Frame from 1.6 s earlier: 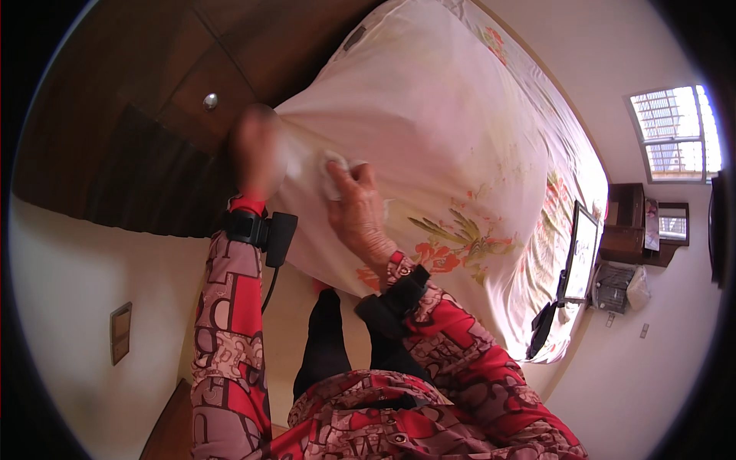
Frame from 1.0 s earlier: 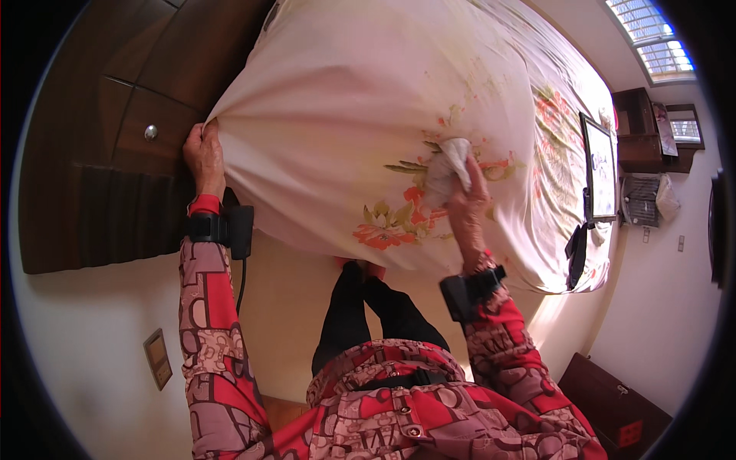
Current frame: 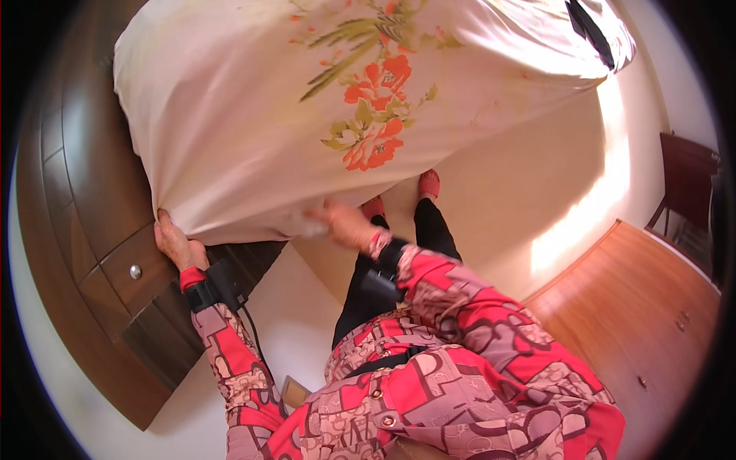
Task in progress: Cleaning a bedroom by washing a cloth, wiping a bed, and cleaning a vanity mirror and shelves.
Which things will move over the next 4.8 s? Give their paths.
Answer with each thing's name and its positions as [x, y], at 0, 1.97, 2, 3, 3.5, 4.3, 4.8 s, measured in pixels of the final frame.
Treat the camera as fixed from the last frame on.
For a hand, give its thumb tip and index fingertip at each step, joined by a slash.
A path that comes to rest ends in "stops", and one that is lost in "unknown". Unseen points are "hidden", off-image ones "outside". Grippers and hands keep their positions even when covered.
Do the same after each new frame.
white cleaning cloth: [308, 222] [487, 163] [492, 170] [665, 251] [667, 208] [683, 197] [692, 135]
left hand: [158, 210]/[163, 206] [498, 183]/[494, 153] [503, 172]/[491, 145] [675, 234]/[669, 236] [675, 208]/[672, 210] [690, 190]/[689, 189] [693, 126]/[689, 131]
right hand: [334, 225]/[310, 205] [496, 148]/[487, 142] [501, 154]/[492, 146] [664, 264]/[663, 260] [667, 223]/[662, 213] [682, 197]/[677, 188] [696, 137]/[690, 132]

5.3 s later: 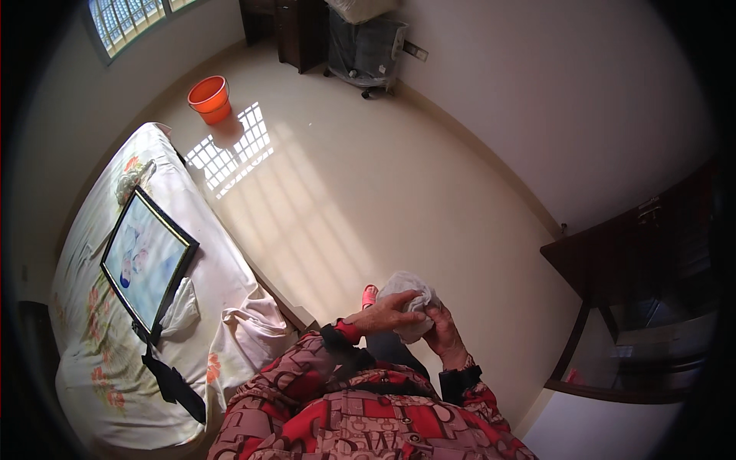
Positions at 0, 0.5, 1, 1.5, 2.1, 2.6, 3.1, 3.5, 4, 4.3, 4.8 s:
white cleaning cloth: [406, 301] [373, 162] [285, 102] [225, 102] [193, 90] [191, 91] [186, 83] [188, 86] [194, 91] [197, 95] [204, 94]
left hand: [420, 313]/[423, 298] [255, 233]/[258, 239] [281, 93]/[287, 103] [219, 97]/[225, 101] [189, 87]/[193, 90] stops
right hand: [431, 306]/[420, 293] [387, 154]/[377, 155] [300, 81]/[295, 96] [359, 141]/[362, 155] [312, 96]/[312, 104] [294, 58]/[293, 62] [280, 50]/[282, 61] [285, 73]/[287, 87] [305, 59]/[311, 68] [308, 56]/[313, 63] [281, 59]/[285, 63]

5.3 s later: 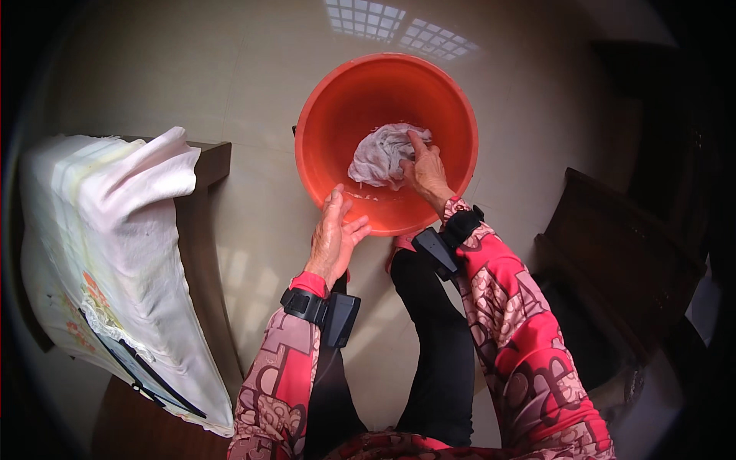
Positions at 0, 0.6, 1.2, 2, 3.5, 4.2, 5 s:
white cleaning cloth: [385, 155] [376, 171] [386, 165] [360, 178] [394, 193] [371, 175] [381, 194]
left hand: [337, 188]/[340, 186] [364, 168]/[372, 164] [361, 166]/[373, 162] [347, 165]/[366, 165] [383, 178]/[392, 176] [411, 201]/[403, 183] [407, 213]/[388, 200]
right hand: [408, 161]/[410, 134] [383, 156]/[391, 167] [401, 153]/[409, 153] [365, 199]/[372, 190] [399, 184]/[416, 183] [389, 157]/[387, 142] [372, 134]/[372, 137]

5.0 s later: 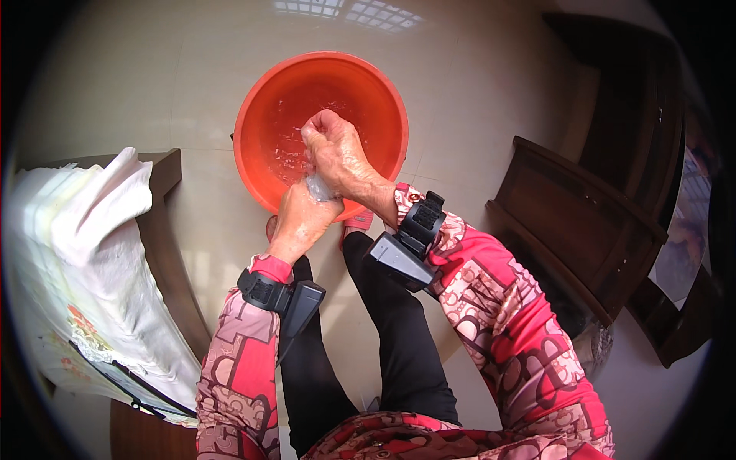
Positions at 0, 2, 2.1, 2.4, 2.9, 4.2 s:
white cleaning cloth: [319, 184] [546, 321] [555, 334] [627, 336] [616, 273] [707, 209]
left hand: [345, 198]/[328, 187] [454, 199]/[434, 193] [459, 186]/[438, 175] [503, 68]/[466, 59] [656, 48]/[639, 44] [685, 104]/[682, 102]
right hand: [304, 130]/[306, 133] [570, 309]/[557, 302] [581, 315]/[570, 309] [635, 337]/[634, 335] [612, 272]/[616, 273] [705, 213]/[707, 219]

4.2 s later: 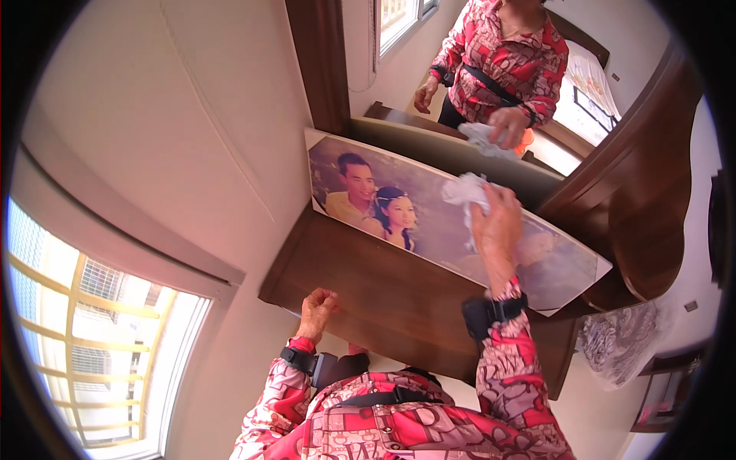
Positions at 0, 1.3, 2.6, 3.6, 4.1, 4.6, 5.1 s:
white cleaning cloth: [468, 197] [586, 265] [554, 296] [352, 214] [349, 162] [323, 213] [471, 298]
left hand: [335, 296]/[336, 297] [299, 44]/[280, 43] [303, 128]/[303, 121] [313, 134]/[312, 131] [318, 132]/[315, 135] [322, 130]/[317, 134] [319, 128]/[312, 129]
right hand: [475, 208]/[485, 188] [586, 274]/[599, 267] [545, 303]/[562, 304] [352, 220]/[369, 211] [340, 171]/[360, 165] [328, 228]/[333, 217] [451, 295]/[474, 293]

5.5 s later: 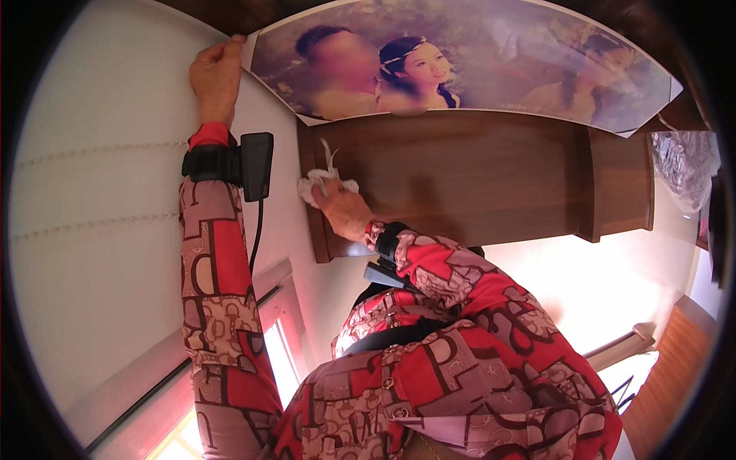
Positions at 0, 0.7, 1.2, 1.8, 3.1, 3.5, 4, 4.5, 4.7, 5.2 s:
white cleaning cloth: [322, 186] [469, 145] [336, 237] [545, 190] [694, 145] [677, 150] [681, 153] [688, 227] [688, 239] [673, 159]
long wedding photo board: [471, 58] [471, 58] [471, 58] [471, 58] [480, 66] [477, 103] [503, 110] [512, 207] [516, 224] [503, 224]
left hand: [242, 37]/[238, 46] [222, 42]/[216, 50] [230, 37]/[220, 43] [201, 54]/[195, 56] [238, 78]/[219, 65] [221, 143]/[208, 126] [218, 149]/[212, 133] [267, 236]/[264, 217] [285, 257]/[279, 235] [312, 271]/[305, 255]
right hand: [336, 206]/[323, 187] [464, 154]/[474, 127] [351, 252]/[326, 249] [540, 208]/[550, 185] [697, 155]/[702, 146] [691, 164]/[687, 149] [699, 164]/[687, 140] [700, 242]/[693, 222] [698, 248]/[693, 233] [677, 166]/[670, 147]

